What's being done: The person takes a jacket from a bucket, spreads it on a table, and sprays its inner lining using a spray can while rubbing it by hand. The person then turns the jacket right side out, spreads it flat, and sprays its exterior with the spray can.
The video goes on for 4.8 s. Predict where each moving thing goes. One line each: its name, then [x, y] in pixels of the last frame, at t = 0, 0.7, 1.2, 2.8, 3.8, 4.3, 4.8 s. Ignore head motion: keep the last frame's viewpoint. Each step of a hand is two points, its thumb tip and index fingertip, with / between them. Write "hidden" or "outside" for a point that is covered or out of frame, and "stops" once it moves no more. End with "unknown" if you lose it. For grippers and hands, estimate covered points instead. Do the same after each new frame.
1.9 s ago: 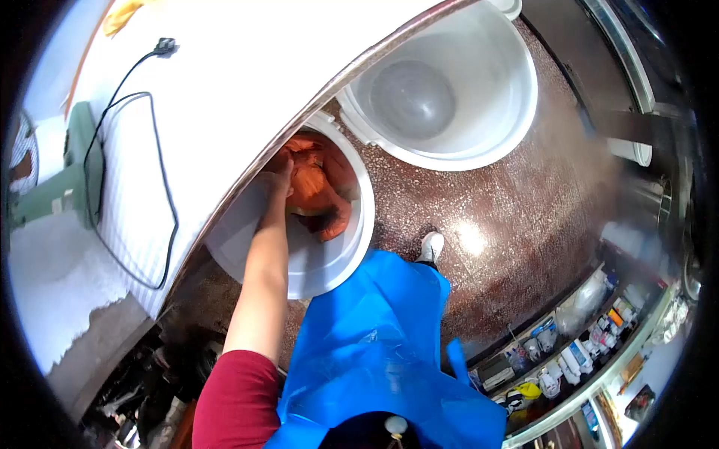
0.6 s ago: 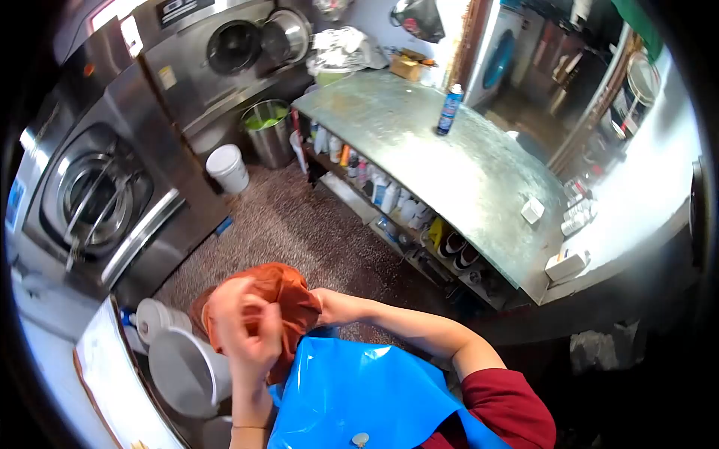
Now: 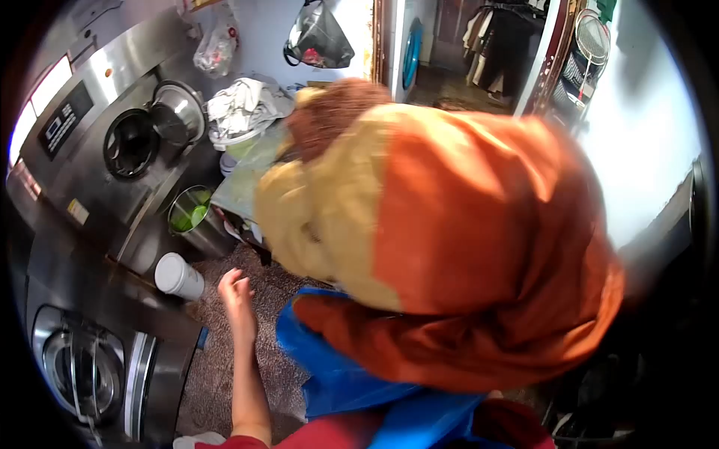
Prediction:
orange and tan padded jacket: [444, 236] [420, 244] [408, 250] [471, 263] [433, 182] [445, 158] [459, 131]
blue spray can: [411, 190] [389, 151] [320, 129] [284, 128] stops
left hand: [242, 283]/[237, 273] [393, 149]/[372, 123] [328, 121]/[307, 108] [391, 270]/[407, 258] outside unknown
right hand: [450, 294]/[447, 271] [488, 256]/[481, 250] [472, 233]/[467, 232] [605, 144]/[582, 147] [693, 181]/[689, 189] unknown

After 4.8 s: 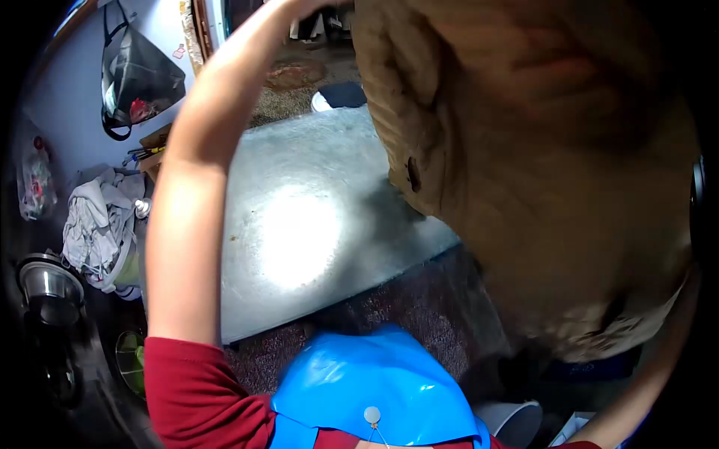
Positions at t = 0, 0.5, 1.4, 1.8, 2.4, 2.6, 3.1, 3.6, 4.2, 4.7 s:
orange and tan padded jacket: [528, 168] [287, 191] [297, 205] [304, 208] [303, 199] [305, 197] [307, 196] [309, 204] [318, 223] [334, 189]
left hand: outside [193, 174]/[196, 175] [196, 304]/[178, 295] [287, 285]/[272, 288] [246, 254]/[254, 246] [238, 253]/[246, 243] [165, 303]/[164, 302] [306, 293]/[300, 283] [326, 242]/[311, 224] [340, 178]/[323, 162]
right hand: [627, 170]/[608, 164] [209, 206]/[213, 201] [424, 215]/[422, 216] [428, 211]/[418, 217] [432, 205]/[418, 208] [436, 207]/[421, 209] [420, 254]/[416, 243] [423, 197]/[415, 198] [443, 247]/[450, 244] [377, 242]/[378, 224]

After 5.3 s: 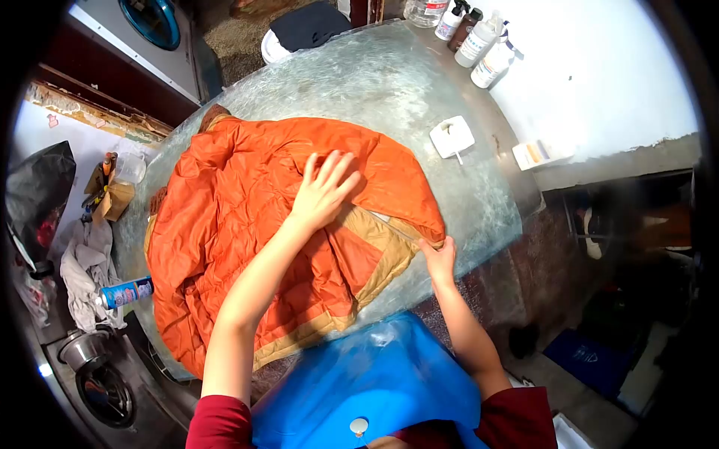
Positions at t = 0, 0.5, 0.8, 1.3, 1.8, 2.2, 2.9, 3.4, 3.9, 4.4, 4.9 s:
orange and tan padded jacket: [281, 230] [273, 258] [284, 257] [268, 252] [258, 249] stops
blue spray can: [126, 293] [126, 293] [126, 293] [126, 293] [126, 293] [126, 293] [112, 301] [331, 375] [404, 320] [445, 313] [423, 299]
left hand: [340, 192]/[347, 173] [245, 248]/[255, 232] [332, 259]/[328, 226] [315, 241]/[287, 184] [307, 268]/[275, 230] [190, 327]/[164, 320] [123, 307]/[100, 299] [328, 401]/[324, 348] [396, 342]/[374, 325] [300, 354]/[275, 336] [289, 364]/[273, 350]
right hand: [425, 240]/[436, 235] [383, 262]/[383, 253] [378, 284]/[383, 259] [384, 300]/[387, 279] [386, 304]/[387, 285] [383, 317]/[381, 299] [299, 365]/[294, 348] [314, 396]/[336, 336] [379, 344]/[428, 318] [430, 304]/[456, 261] [395, 308]/[383, 288]

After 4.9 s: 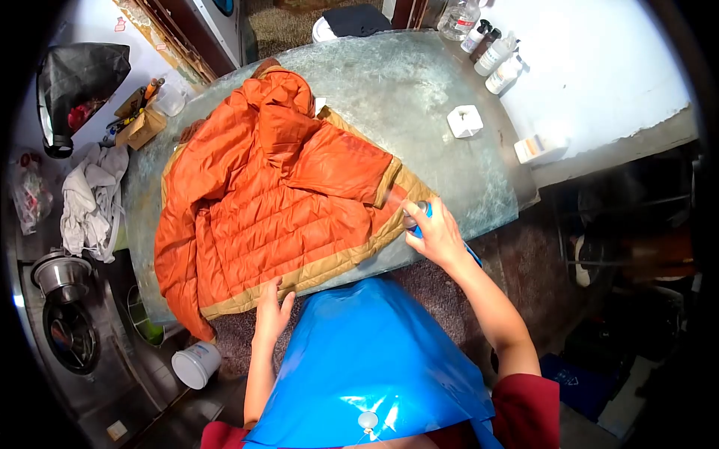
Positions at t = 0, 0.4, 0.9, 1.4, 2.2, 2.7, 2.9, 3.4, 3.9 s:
blue spray can: [436, 230] [433, 225] [444, 228] [433, 248] [454, 266] [431, 232] [422, 222] [426, 233] [420, 236]
left hand: [290, 295]/[277, 278] [293, 299]/[283, 285] [302, 301]/[294, 287] [324, 295]/[318, 281] [388, 179]/[392, 182] [333, 144]/[338, 139] [335, 141]/[341, 135] [336, 154]/[342, 148] [316, 200]/[329, 187]
right hand: [410, 234]/[406, 203] [408, 231]/[404, 202] [423, 207]/[433, 176] [416, 234]/[421, 203] [443, 255]/[456, 227] [396, 225]/[403, 193] [387, 213]/[392, 180] [395, 222]/[400, 194] [392, 232]/[395, 198]

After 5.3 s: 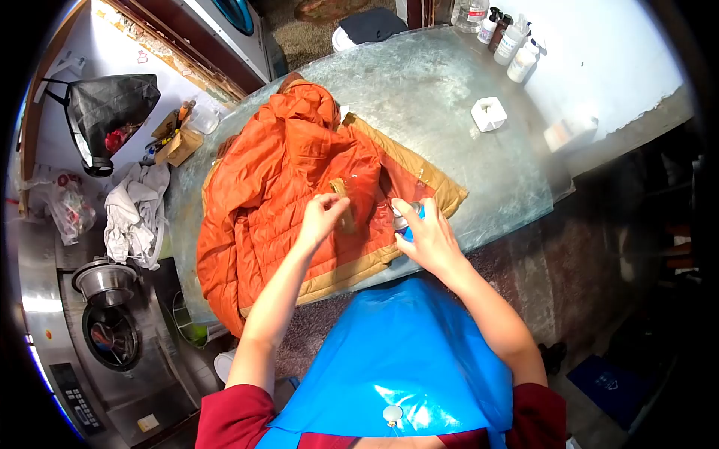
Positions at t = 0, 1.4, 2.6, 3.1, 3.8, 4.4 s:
orange and tan padded jacket: [315, 200] [340, 198] [281, 223] [289, 227] [301, 204] [301, 204]
blue spray can: [413, 228] [457, 242] [359, 348] [378, 350] [374, 294] [372, 298]
left hand: [344, 204]/[341, 201] [368, 247]/[355, 237] [199, 320]/[199, 317] [291, 278]/[296, 266] [252, 253]/[233, 236] [262, 268]/[251, 254]
right hand: [402, 235]/[398, 201] [448, 253]/[445, 221] [350, 321]/[356, 295] [368, 325]/[380, 300] [341, 285]/[326, 257] [345, 290]/[327, 265]

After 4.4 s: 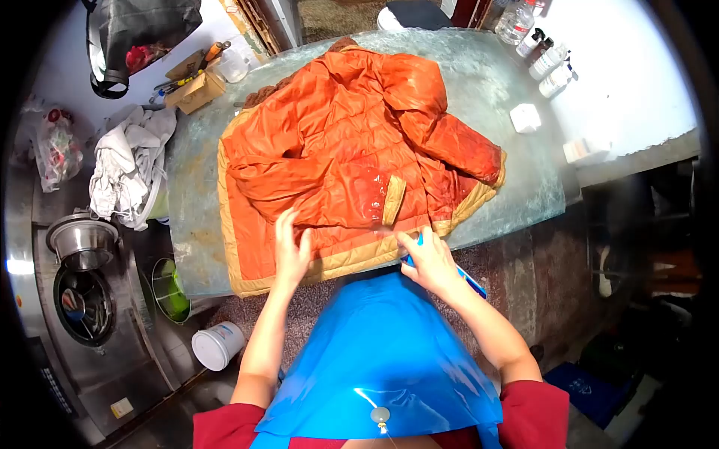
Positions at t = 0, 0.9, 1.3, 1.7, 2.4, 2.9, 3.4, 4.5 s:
orange and tan padded jacket: [346, 166] [365, 163] [353, 165] [350, 166] [352, 161] [349, 162] [362, 170] [375, 165]
blue spray can: [442, 267] [438, 254] [400, 250] [405, 270] [399, 245] [402, 242] [432, 257] [440, 255]
left hand: [306, 230]/[295, 213] [340, 191]/[334, 190] [289, 198]/[290, 199] [296, 204]/[297, 203] [304, 225]/[305, 226] [317, 227]/[317, 228] [386, 246]/[380, 244] [365, 193]/[360, 196]
right hand: [408, 259]/[398, 230] [423, 260]/[432, 230] [357, 256]/[344, 225] [361, 269]/[347, 243] [360, 249]/[353, 215] [394, 253]/[390, 219] [422, 264]/[429, 233] [406, 245]/[411, 215]

